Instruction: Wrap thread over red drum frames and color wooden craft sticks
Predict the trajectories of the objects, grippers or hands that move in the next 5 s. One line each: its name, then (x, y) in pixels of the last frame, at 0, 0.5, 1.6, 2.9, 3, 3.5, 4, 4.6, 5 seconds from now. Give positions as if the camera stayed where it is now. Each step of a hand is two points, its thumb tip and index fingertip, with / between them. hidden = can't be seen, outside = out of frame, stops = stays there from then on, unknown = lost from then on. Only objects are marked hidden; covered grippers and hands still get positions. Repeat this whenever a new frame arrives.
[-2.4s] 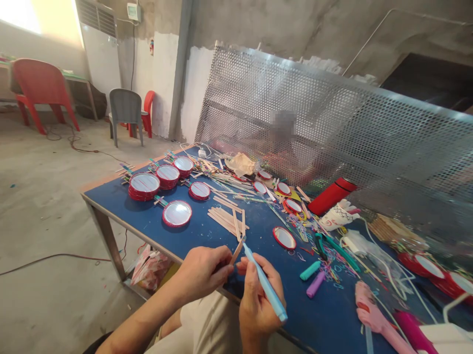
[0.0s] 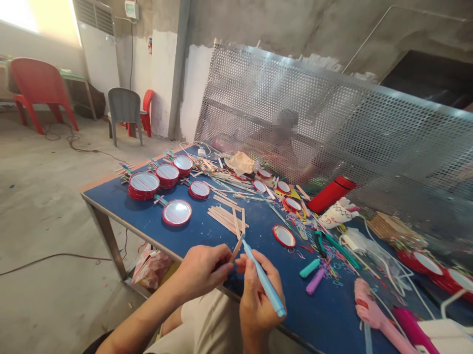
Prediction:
light blue marker: (264, 278) (263, 279) (268, 280) (267, 253) stops
purple marker: (316, 279) (316, 279) (316, 279) (324, 268) (318, 266) (266, 271) stops
left hand: (229, 263)/(227, 270) (229, 263)/(227, 270) (229, 262)/(225, 268) (228, 254)/(225, 260) (228, 255)/(224, 261) (225, 261)/(225, 266) stops
right hand: (248, 263)/(250, 253) (246, 263)/(249, 253) (254, 262)/(256, 254) (327, 274)/(321, 260) (316, 268)/(313, 256) (260, 262)/(259, 263) (257, 265)/(256, 258) stops

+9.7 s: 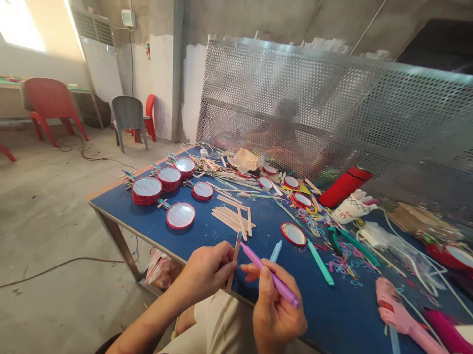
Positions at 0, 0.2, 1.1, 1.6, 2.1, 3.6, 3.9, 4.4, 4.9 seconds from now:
purple marker: (269, 274) (273, 274) (269, 274) (267, 275) (268, 276) (269, 277) (280, 262) (296, 267) (296, 267)
mint green marker: (320, 263) (320, 263) (320, 263) (320, 263) (320, 263) (320, 263) (320, 263) (320, 263) (330, 273)
left hand: (231, 262)/(229, 266) (231, 263)/(229, 266) (231, 261)/(229, 267) (231, 261)/(230, 267) (232, 262)/(231, 267) (233, 262)/(229, 266) (232, 253)/(230, 259) stops
right hand: (262, 269)/(261, 261) (266, 268)/(265, 260) (261, 271)/(261, 261) (260, 270)/(260, 262) (260, 270)/(262, 263) (262, 271)/(263, 264) (273, 259)/(274, 250) (326, 269)/(326, 259) (320, 258)/(318, 253)

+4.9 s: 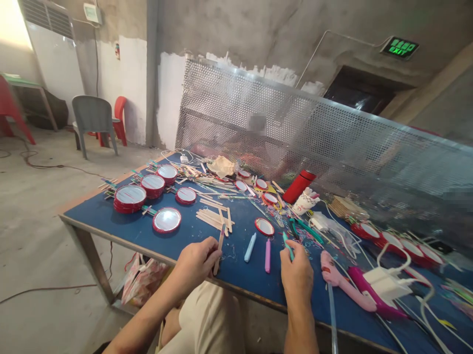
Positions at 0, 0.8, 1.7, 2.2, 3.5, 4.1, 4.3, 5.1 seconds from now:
mint green marker: (289, 249) (248, 239) (241, 244) (245, 245) stops
right hand: (285, 243)/(284, 241) (246, 249)/(250, 241) (236, 255)/(237, 251) (244, 254)/(244, 251) (240, 253)/(241, 250) (238, 254)/(240, 249) (241, 253)/(242, 249) (238, 256)/(239, 251)

